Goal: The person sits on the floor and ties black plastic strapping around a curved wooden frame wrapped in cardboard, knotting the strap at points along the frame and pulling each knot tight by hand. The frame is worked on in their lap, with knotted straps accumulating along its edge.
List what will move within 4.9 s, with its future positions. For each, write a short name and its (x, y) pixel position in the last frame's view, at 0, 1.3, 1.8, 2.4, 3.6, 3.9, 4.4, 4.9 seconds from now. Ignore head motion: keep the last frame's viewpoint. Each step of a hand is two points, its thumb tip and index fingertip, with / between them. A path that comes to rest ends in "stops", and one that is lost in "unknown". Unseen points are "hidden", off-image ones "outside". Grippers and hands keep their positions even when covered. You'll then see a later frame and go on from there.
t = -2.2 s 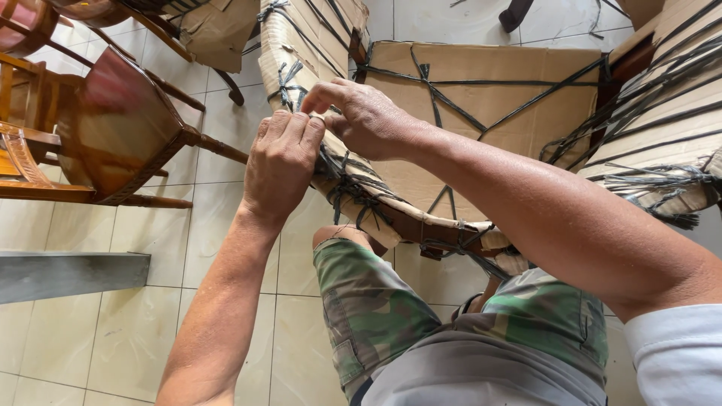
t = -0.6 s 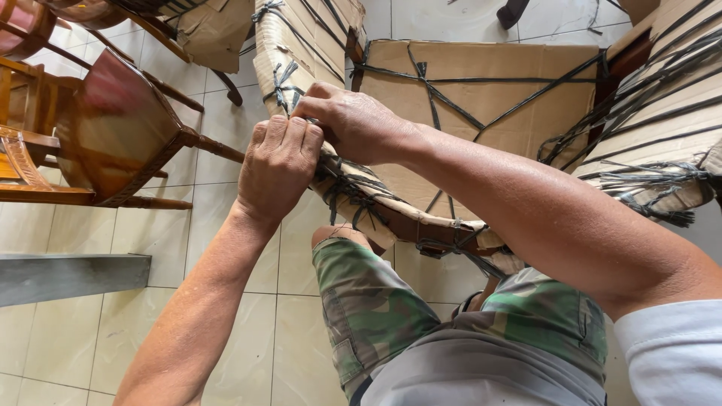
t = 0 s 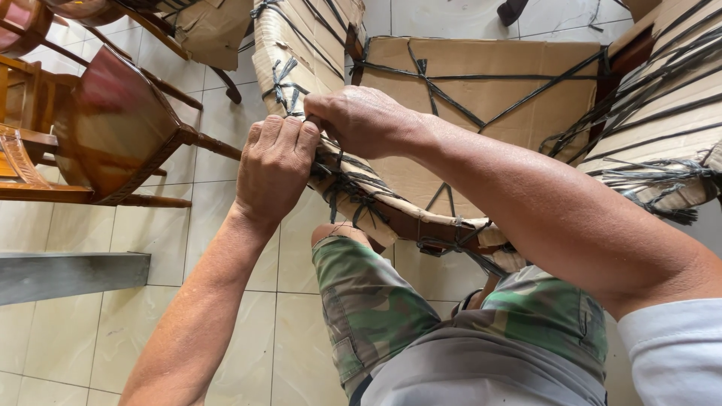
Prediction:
left hand: (315, 125)/(308, 132) (313, 127)/(310, 129) (285, 142)/(295, 129) (289, 140)/(281, 150) (312, 108)/(316, 123) (314, 112)/(317, 121) (318, 126)/(321, 114) (320, 118)/(317, 119)
right hand: (322, 124)/(323, 127) (307, 110)/(318, 124) (317, 115)/(330, 129) (325, 115)/(343, 128) (327, 110)/(336, 123) (322, 110)/(337, 123) (323, 111)/(337, 122) (320, 108)/(319, 107)

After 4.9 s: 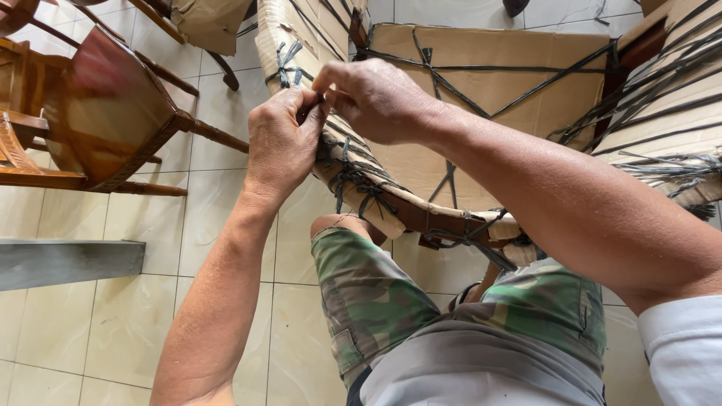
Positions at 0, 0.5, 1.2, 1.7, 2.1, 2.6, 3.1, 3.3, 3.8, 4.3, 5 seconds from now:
black plastic strap: (320, 100) (321, 100) (323, 101) (326, 114) (329, 117) (330, 116) (328, 103) (325, 100) (325, 108) stops
left hand: (325, 104)/(322, 106) (326, 104)/(324, 113) (321, 102)/(318, 110) (321, 99)/(318, 111) (322, 101)/(320, 111) (323, 101)/(321, 112) (320, 98)/(320, 105) (316, 97)/(314, 102) (308, 91)/(298, 98) (310, 107)/(303, 108) (310, 103)/(303, 99)
right hand: (325, 94)/(324, 93) (337, 111)/(333, 112) (336, 108)/(337, 116) (333, 113)/(338, 118) (336, 116)/(340, 122) (339, 118)/(343, 123) (340, 97)/(351, 109) (338, 96)/(349, 103) (345, 133)/(356, 141) (350, 135)/(361, 140) (348, 118)/(351, 127)

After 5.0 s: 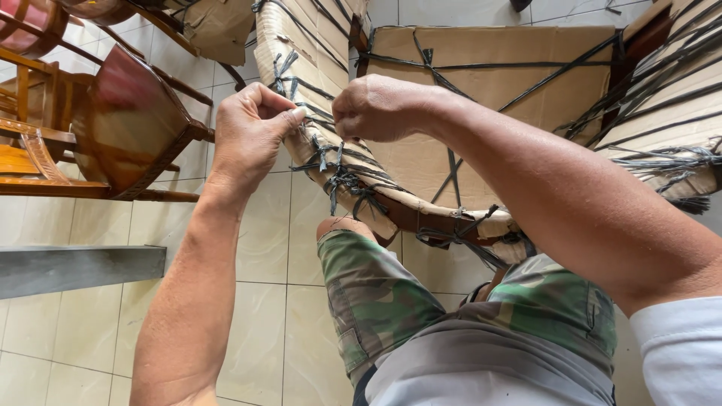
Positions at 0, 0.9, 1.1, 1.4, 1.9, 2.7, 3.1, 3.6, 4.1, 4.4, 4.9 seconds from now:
black plastic strap: (317, 118) (306, 114) (305, 114) (306, 111) (311, 120) (304, 121) (304, 120) (299, 119) (296, 116) (291, 108) (295, 115)
left hand: (302, 114)/(294, 110) (298, 110)/(294, 112) (299, 109)/(295, 111) (298, 109)/(294, 112) (302, 121)/(300, 123) (298, 109)/(294, 113) (298, 109)/(294, 111) (294, 106)/(291, 109) (290, 106)/(288, 108) (280, 102)/(280, 100) (291, 122)/(266, 98)
right hand: (340, 127)/(344, 136) (319, 109)/(316, 115) (315, 106)/(315, 112) (308, 117)/(303, 114) (313, 109)/(315, 119) (310, 117)/(308, 116) (313, 117)/(306, 117) (309, 114)/(309, 110) (306, 117)/(299, 100) (306, 113)/(301, 101) (306, 116)/(295, 113)

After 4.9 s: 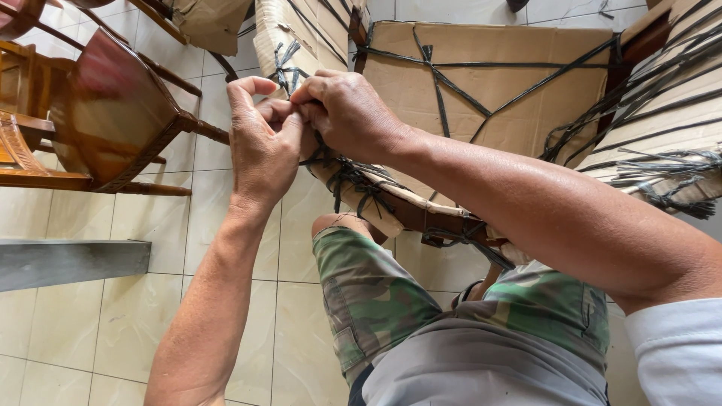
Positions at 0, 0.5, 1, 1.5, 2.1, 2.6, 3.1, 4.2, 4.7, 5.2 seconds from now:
left hand: (294, 115)/(269, 90) (298, 123)/(273, 89) (294, 121)/(287, 103) (303, 129)/(299, 119) (316, 132)/(301, 114) (313, 128)/(302, 119) stops
right hand: (310, 109)/(298, 106) (311, 115)/(306, 115) (310, 114)/(310, 116) (311, 117)/(315, 123) stops

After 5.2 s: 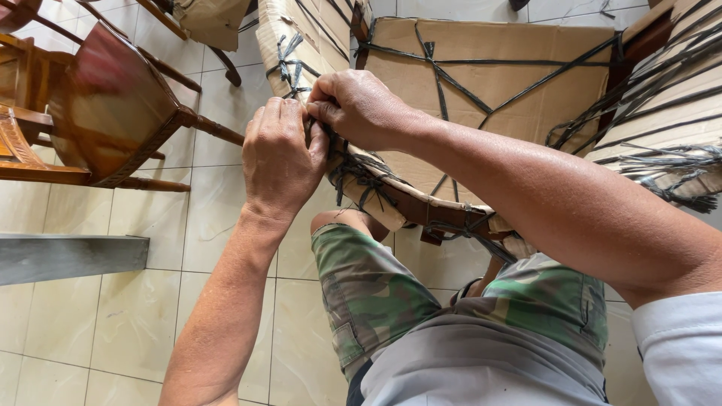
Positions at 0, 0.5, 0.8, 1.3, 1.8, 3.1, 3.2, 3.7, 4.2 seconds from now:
left hand: (315, 120)/(304, 112) (315, 122)/(306, 111) (309, 122)/(304, 116) (305, 121)/(303, 115) (300, 116)/(297, 115) (296, 112)/(293, 111) (299, 113)/(296, 112) (297, 109)/(292, 114) (296, 108)/(293, 113)

